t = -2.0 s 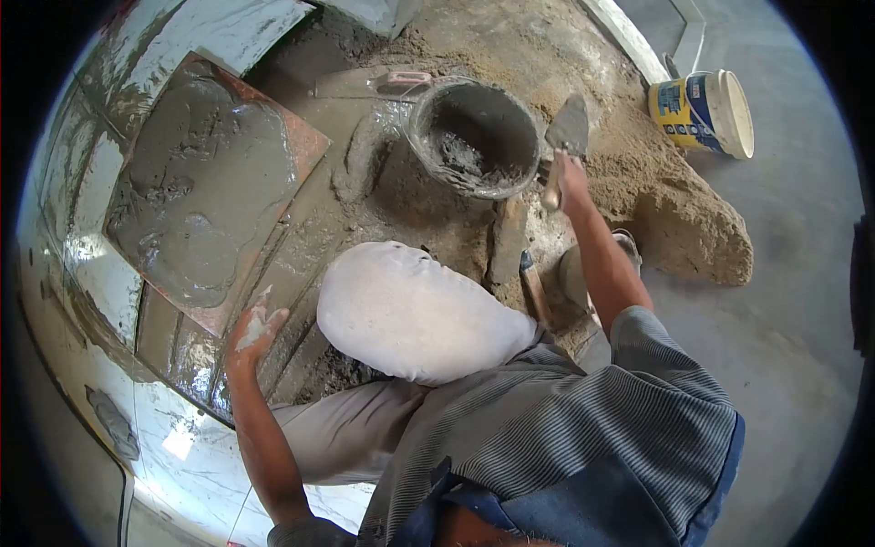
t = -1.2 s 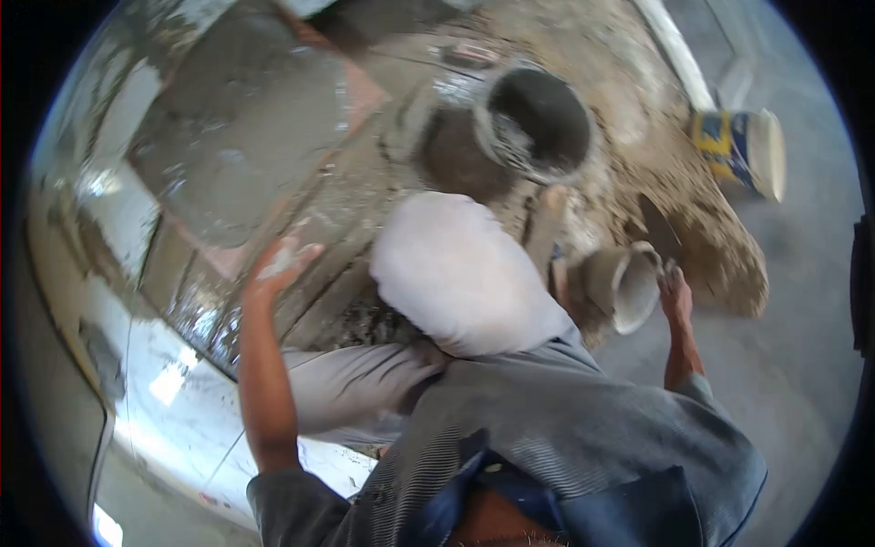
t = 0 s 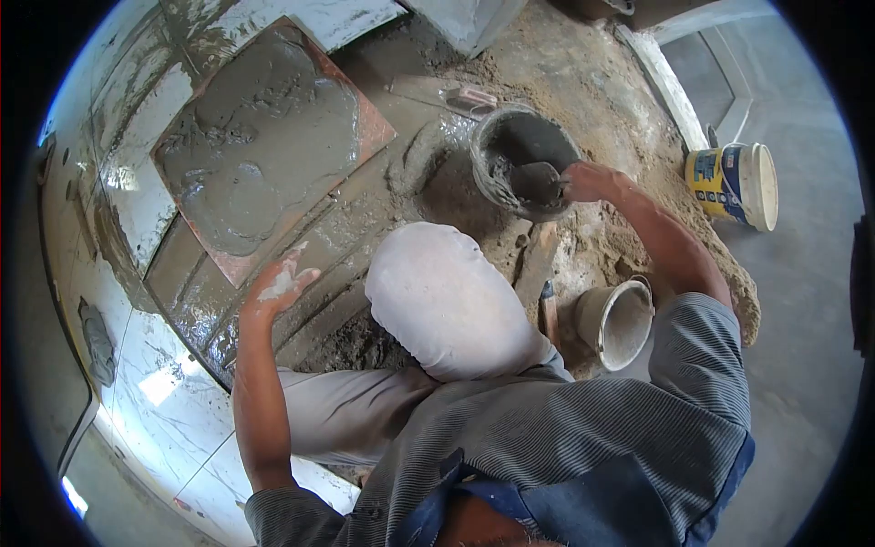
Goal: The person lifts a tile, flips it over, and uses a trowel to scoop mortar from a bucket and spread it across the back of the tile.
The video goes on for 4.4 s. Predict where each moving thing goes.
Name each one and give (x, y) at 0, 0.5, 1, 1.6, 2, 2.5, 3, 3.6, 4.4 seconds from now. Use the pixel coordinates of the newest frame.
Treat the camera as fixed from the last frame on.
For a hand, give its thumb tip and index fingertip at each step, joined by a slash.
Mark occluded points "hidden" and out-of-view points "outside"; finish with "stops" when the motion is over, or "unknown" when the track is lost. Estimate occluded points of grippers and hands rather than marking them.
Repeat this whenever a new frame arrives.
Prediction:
steel trowel with wooden handle: (540, 182) (527, 186) (483, 142) (363, 141) (358, 153) (343, 159) (533, 143) (510, 170) (556, 214)
left hand: (317, 268)/(299, 244) (318, 271)/(302, 245) (316, 271)/(300, 244) (307, 282)/(288, 253) (310, 280)/(295, 249) (307, 284)/(292, 253) (318, 280)/(304, 250) (447, 161)/(433, 154) (505, 179)/(510, 157)
right hand: (572, 187)/(571, 180) (567, 192)/(560, 190) (524, 191)/(516, 173) (388, 170)/(390, 169) (388, 175)/(391, 180) (370, 186)/(374, 183) (570, 204)/(568, 176) (554, 181)/(556, 178) (576, 246)/(568, 228)

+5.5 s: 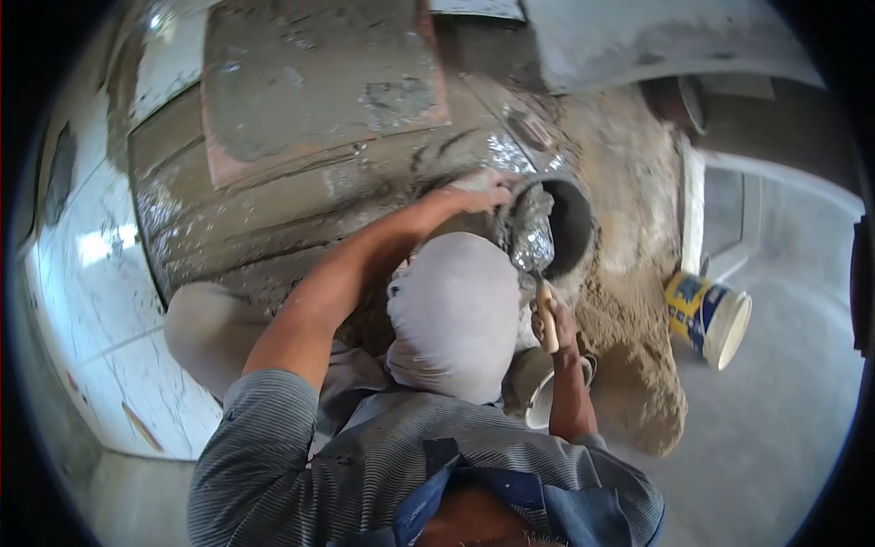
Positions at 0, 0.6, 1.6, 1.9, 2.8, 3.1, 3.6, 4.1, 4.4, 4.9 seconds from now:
steel trowel with wooden handle: (533, 246) (383, 134) (253, 147) (270, 129) (240, 58) (251, 25) (316, 30) (374, 48) (331, 85) (309, 103)
left hand: (509, 195)/(521, 178) (350, 233)/(357, 211) (248, 283)/(249, 260) (256, 276)/(252, 251) (252, 275)/(246, 234) (256, 267)/(250, 231) (258, 262)/(255, 223) (255, 263)/(251, 221) (249, 259)/(245, 217) (250, 257)/(247, 221)
right hand: (554, 296)/(541, 281) (434, 195)/(428, 163) (283, 151)/(292, 139) (296, 130)/(305, 107) (272, 52)/(283, 40) (269, 31)/(285, 28) (332, 52)/(347, 46) (369, 72)/(388, 67) (348, 93)/(362, 88) (322, 136)/(340, 122)

